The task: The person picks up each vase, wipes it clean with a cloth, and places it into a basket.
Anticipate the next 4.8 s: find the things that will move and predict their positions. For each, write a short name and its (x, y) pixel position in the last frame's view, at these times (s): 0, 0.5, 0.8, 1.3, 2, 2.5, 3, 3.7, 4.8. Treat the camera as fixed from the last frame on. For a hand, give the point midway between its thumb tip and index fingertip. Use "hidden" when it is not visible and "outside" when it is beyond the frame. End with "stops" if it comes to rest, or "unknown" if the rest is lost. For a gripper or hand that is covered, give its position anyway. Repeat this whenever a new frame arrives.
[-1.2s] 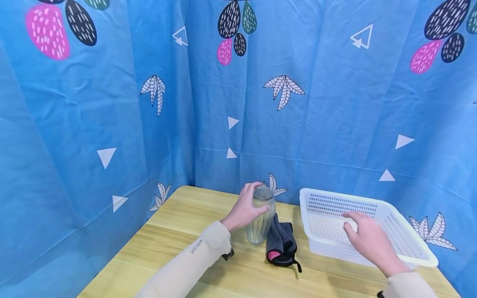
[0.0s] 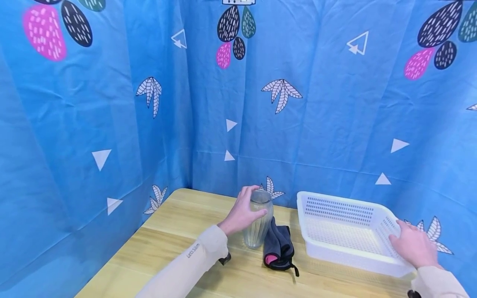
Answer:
clear ribbed glass vase: (258, 220) (258, 219) (257, 218) (258, 220) (259, 216) (266, 207) (291, 193) (339, 200) (354, 228)
left hand: (260, 199) (260, 198) (260, 198) (261, 199) (255, 204) (265, 194) (299, 181) (353, 193) (362, 229)

